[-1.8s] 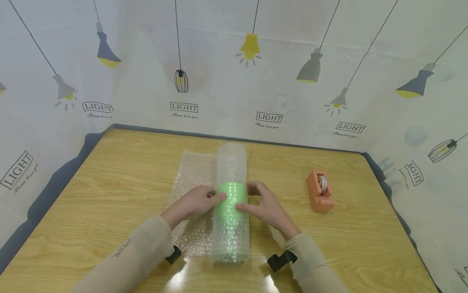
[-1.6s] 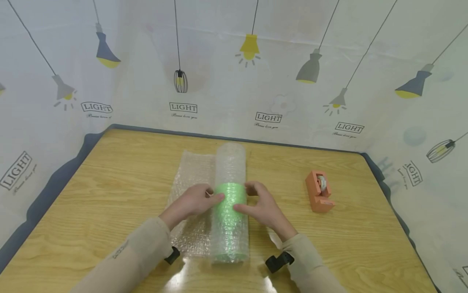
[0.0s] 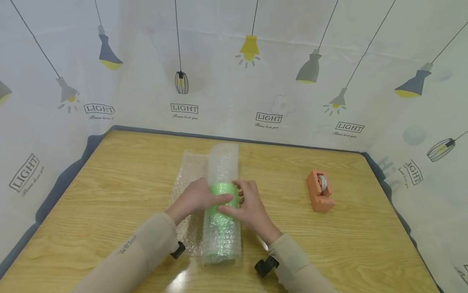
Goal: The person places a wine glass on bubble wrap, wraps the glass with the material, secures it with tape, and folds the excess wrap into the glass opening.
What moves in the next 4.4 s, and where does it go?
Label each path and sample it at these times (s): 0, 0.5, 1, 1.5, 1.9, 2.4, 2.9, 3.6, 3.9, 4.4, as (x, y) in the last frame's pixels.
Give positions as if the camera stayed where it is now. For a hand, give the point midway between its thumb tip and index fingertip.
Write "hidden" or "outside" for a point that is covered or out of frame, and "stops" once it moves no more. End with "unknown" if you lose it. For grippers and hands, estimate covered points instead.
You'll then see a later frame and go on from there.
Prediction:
left hand: (223, 192) (218, 197) (211, 194) (209, 195) (212, 196) (217, 197) (214, 193) (217, 192) (217, 196) (213, 197)

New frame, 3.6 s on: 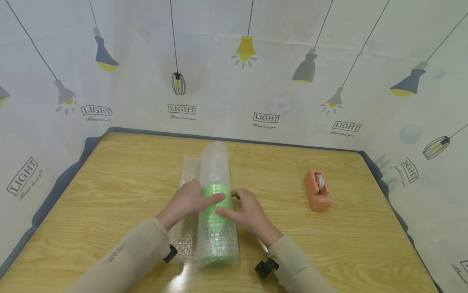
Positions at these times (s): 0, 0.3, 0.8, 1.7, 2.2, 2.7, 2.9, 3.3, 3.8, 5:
green wine glass: (216, 216) (215, 217) (213, 217) (204, 217) (205, 218) (213, 218) (215, 218) (218, 218) (216, 218) (208, 217)
sheet of bubble wrap: (211, 207) (210, 207) (209, 207) (202, 208) (203, 208) (212, 207) (214, 207) (217, 207) (215, 207) (208, 207)
left hand: (215, 192) (214, 196) (211, 197) (196, 199) (198, 199) (206, 200) (208, 200) (208, 195) (206, 190) (212, 191)

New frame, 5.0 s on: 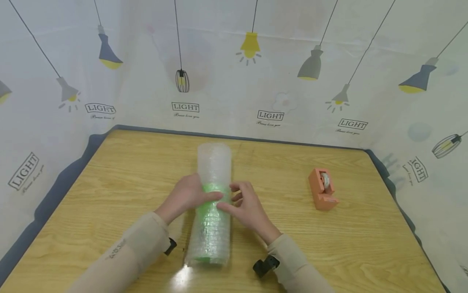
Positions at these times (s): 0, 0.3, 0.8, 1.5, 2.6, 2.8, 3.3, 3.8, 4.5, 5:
green wine glass: (212, 216) (209, 216) (210, 216) (223, 217) (220, 217) (219, 217) (218, 217) (214, 216) (223, 216) (226, 216)
sheet of bubble wrap: (212, 206) (209, 206) (210, 206) (223, 206) (220, 205) (219, 205) (218, 205) (214, 205) (223, 205) (226, 205)

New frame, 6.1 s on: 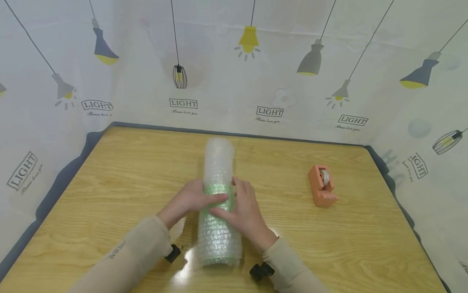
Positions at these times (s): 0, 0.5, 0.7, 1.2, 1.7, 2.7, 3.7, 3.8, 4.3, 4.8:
left hand: (221, 191) (211, 191) (207, 191) (205, 193) (214, 194) (212, 184) (223, 193) stops
right hand: (222, 191) (226, 193) (225, 194) (223, 193) (227, 191) (228, 197) (225, 198) (225, 198) (235, 196) (258, 188)

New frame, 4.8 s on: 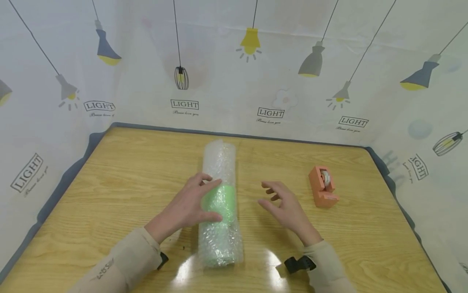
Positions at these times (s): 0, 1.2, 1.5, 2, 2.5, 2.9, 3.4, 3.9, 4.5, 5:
piece of clear tape: hidden hidden hidden hidden hidden hidden (329, 189) (332, 192) (335, 197) (331, 201)
right hand: (259, 189) (326, 190) (323, 193) (322, 193) (320, 190) (326, 186) (326, 188) (329, 189) (328, 198) (326, 203)

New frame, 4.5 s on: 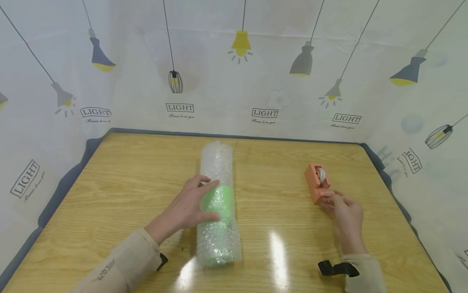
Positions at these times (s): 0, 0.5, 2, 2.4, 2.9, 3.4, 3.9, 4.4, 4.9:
piece of clear tape: (330, 194) (327, 198) (328, 199) (329, 200) (322, 200) (302, 197) (279, 196) (258, 195) (237, 196)
right hand: (324, 195) (322, 200) (327, 201) (328, 203) (319, 202) (298, 197) (276, 196) (258, 196) (240, 198)

